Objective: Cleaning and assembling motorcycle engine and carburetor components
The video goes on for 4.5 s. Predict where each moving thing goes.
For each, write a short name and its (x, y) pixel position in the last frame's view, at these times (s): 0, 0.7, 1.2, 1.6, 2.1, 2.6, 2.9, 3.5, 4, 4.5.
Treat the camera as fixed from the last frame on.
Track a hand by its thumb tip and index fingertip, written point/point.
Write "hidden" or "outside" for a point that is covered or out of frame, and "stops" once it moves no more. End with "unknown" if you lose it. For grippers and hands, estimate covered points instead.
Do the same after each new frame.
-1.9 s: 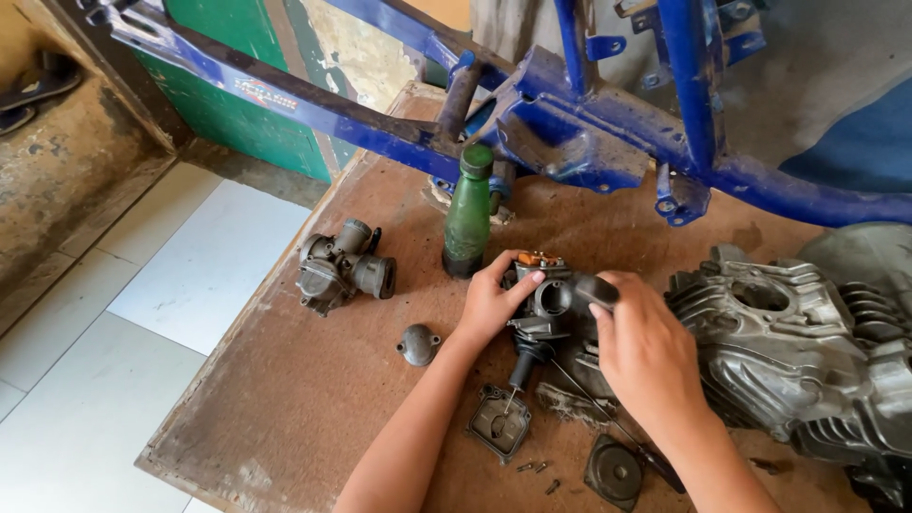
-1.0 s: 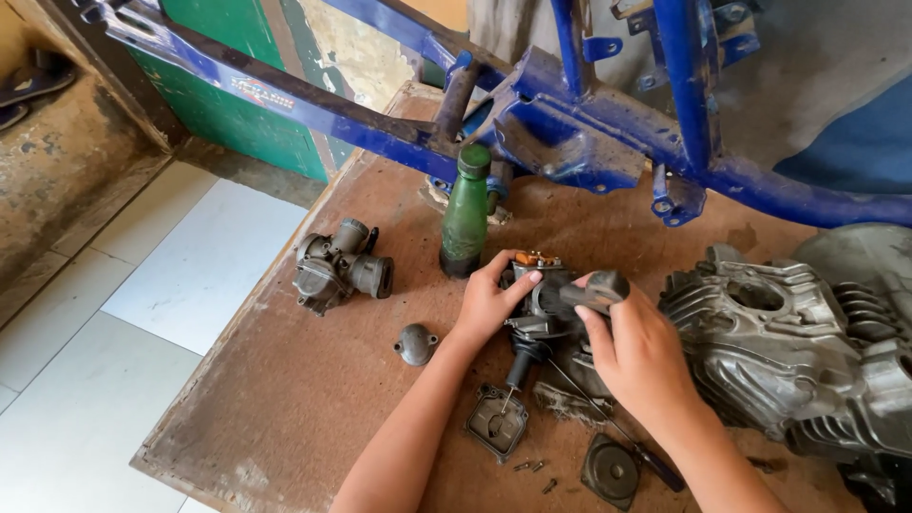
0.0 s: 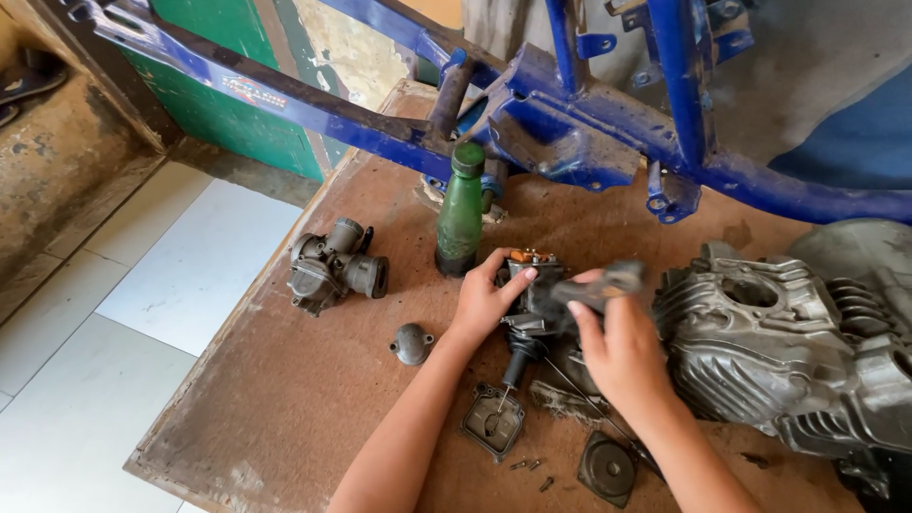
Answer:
paintbrush with black bristles: (596, 289) (596, 290) (561, 262) (594, 297) (557, 342) (635, 299) (572, 323) (607, 335) (630, 300) (609, 315)
left hand: (534, 276)/(521, 259) (534, 275)/(521, 257) (535, 275)/(522, 256) (535, 274)/(522, 256) (537, 276)/(522, 257) (535, 274)/(522, 256) (537, 272)/(523, 256) (537, 274)/(523, 258) (541, 275)/(525, 258) (552, 303)/(539, 258)
right hand: (565, 302)/(579, 280) (553, 311)/(578, 278) (545, 287)/(565, 268) (548, 302)/(564, 277) (559, 293)/(551, 275) (549, 284)/(590, 265) (550, 310)/(558, 279) (566, 305)/(578, 285) (567, 262)/(596, 234) (588, 296)/(603, 270)

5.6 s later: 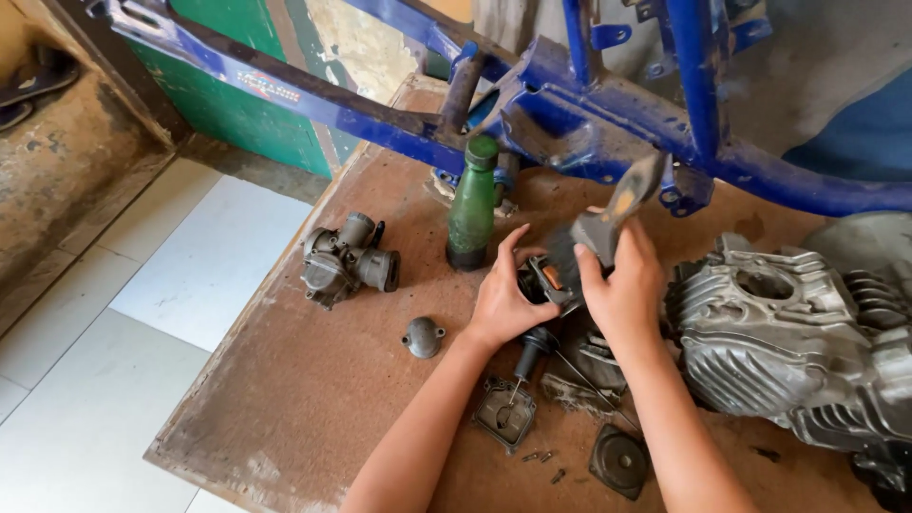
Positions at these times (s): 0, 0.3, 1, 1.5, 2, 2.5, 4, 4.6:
paintbrush with black bristles: (606, 228) (593, 249) (620, 201) (631, 238) (769, 429) outside outside outside
carburetor body with orange float: (547, 282) (537, 281) (556, 281) (559, 279) (554, 283) (573, 297) stops
left hand: (562, 307)/(526, 226) (560, 303)/(526, 224) (561, 309)/(540, 231) (563, 312)/(544, 235) (556, 309)/(541, 236) (572, 328)/(554, 253) (584, 421)/(587, 387) (641, 423)/(650, 390)
right hand: (568, 247)/(601, 210) (530, 286)/(557, 262) (578, 245)/(613, 219) (596, 255)/(597, 222) (595, 373)/(603, 337) (697, 497)/(682, 467) (675, 486)/(660, 461) (664, 437)/(659, 406)

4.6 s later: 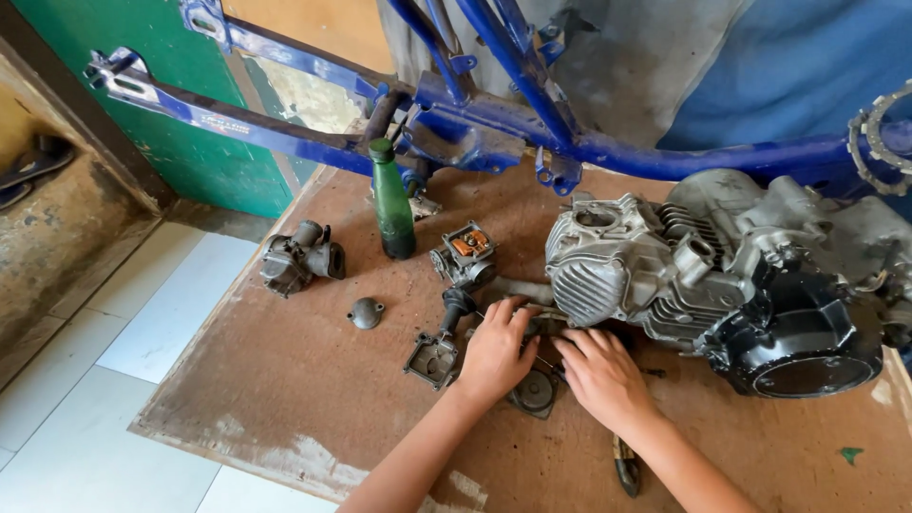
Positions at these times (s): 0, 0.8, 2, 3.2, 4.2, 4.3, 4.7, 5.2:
small round metal cap: (366, 312) (366, 312) (370, 309) (412, 299) stops
small metal screw: (462, 396) (462, 396) hidden (487, 388) hidden hidden hidden hidden
left hand: (532, 339)/(532, 311) (477, 334)/(453, 281) (365, 316)/(365, 285) (411, 285)/(408, 280) (403, 287)/(411, 270) stops
right hand: (566, 361)/(561, 338) (546, 359)/(541, 345) (473, 393)/(457, 382) (493, 389)/(486, 387) (425, 296)/(415, 295) (424, 294)/(421, 295) (493, 362)/(488, 356) (509, 395)/(508, 389)

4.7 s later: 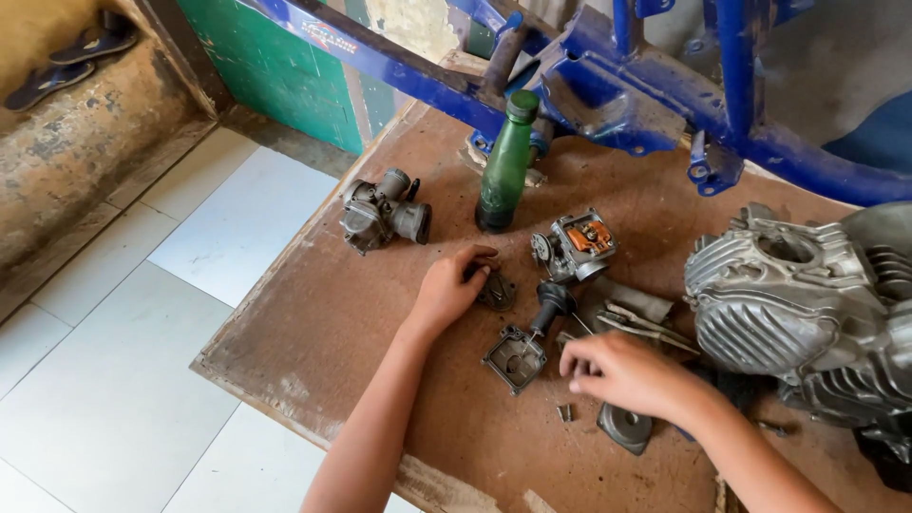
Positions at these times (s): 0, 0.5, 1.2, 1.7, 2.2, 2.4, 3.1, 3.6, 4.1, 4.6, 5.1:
small round metal cap: (494, 291) (494, 291) (494, 291) (494, 291) (494, 291) (494, 291) (494, 291) (494, 291) (487, 283) (478, 267) (481, 268)
square metal float bowl: (514, 359) (514, 359) (514, 359) (514, 359) (514, 359) (514, 359) (514, 359) (514, 359) (515, 366) (512, 290) (513, 289)
left hand: (485, 270)/(492, 252) (485, 276)/(492, 254) (484, 276)/(493, 255) (488, 276)/(491, 254) (488, 274)/(491, 254) (488, 276)/(492, 253) (488, 274)/(493, 254) (488, 280)/(492, 252) (472, 279)/(480, 244) (465, 262)/(462, 233) (469, 265)/(468, 234)
right hand: (579, 384)/(570, 373) (574, 412)/(574, 405) (505, 291)/(502, 289) (554, 330)/(543, 326) (552, 331)/(530, 321) (553, 339)/(543, 341) (531, 309)/(525, 310) (519, 313)/(512, 304) (509, 407)/(501, 328) (511, 325)/(501, 271) (566, 317)/(551, 310)

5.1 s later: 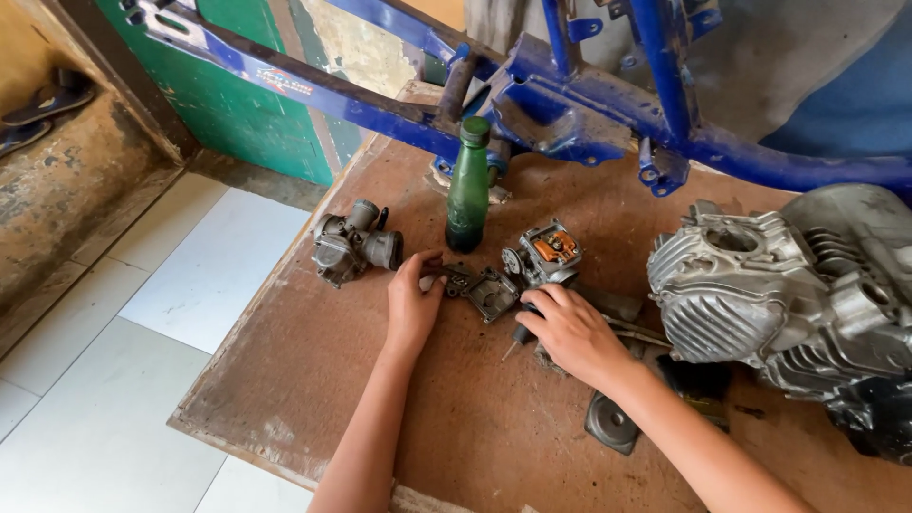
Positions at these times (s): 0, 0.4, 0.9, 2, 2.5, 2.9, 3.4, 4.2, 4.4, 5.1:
black diaphragm slide with needle: (526, 325) (490, 305) (519, 329) stops
green plastic bottle: (467, 187) (467, 187) (467, 187) (467, 187) (467, 187) (467, 187) (467, 187) (577, 259) (619, 272) (634, 272)
white toothbrush with orange grip: (634, 328) (634, 328) (634, 328) (634, 328) (634, 328) (634, 328) (623, 330) (800, 412) (847, 420) (831, 377)
left hand: (443, 282)/(439, 252) (444, 282)/(444, 253) (441, 286)/(440, 244) (525, 342)/(541, 318) (568, 367)/(582, 342) (579, 345)/(597, 324) (475, 274)/(441, 233) (529, 271)/(563, 223) (570, 276)/(624, 233) (579, 280)/(633, 238)
right hand: (542, 322)/(527, 317) (504, 297)/(493, 284) (587, 359)/(587, 356) (745, 461)/(683, 427) (693, 430)/(667, 410) (643, 370)/(640, 332) (633, 357)/(630, 330) (749, 395)/(747, 369) (786, 404)/(783, 385) (821, 386)/(812, 363)

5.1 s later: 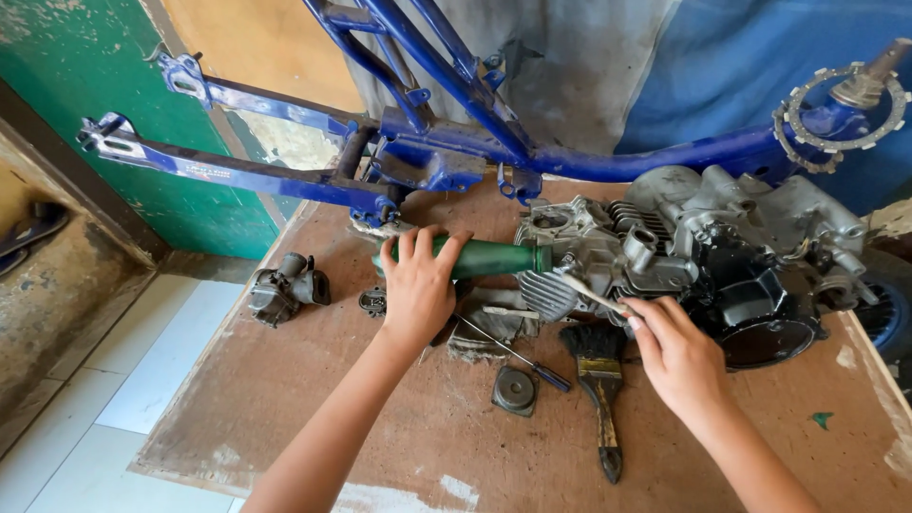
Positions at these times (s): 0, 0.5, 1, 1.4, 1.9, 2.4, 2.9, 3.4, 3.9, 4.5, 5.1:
green plastic bottle: (470, 258) (393, 237) (342, 237) (352, 233) stops
white toothbrush with orange grip: (604, 301) (572, 292) (573, 295) (596, 300) (589, 285) (577, 286) (586, 291) (592, 262) (578, 230) (555, 253) (557, 232)
left hand: (442, 274)/(464, 233) (400, 269)/(375, 222) (373, 265)/(329, 239) (365, 259)/(318, 234) (550, 321)/(502, 248) (541, 327)/(502, 256) stops
right hand: (632, 317)/(624, 302) (605, 299)/(618, 297) (606, 302)/(623, 302) (630, 312)/(660, 325) (628, 298)/(661, 310) (621, 300)/(650, 302) (631, 313)/(660, 320) (645, 259)/(671, 253) (602, 218)/(617, 218) (561, 218)/(572, 222) (547, 190)/(561, 203)

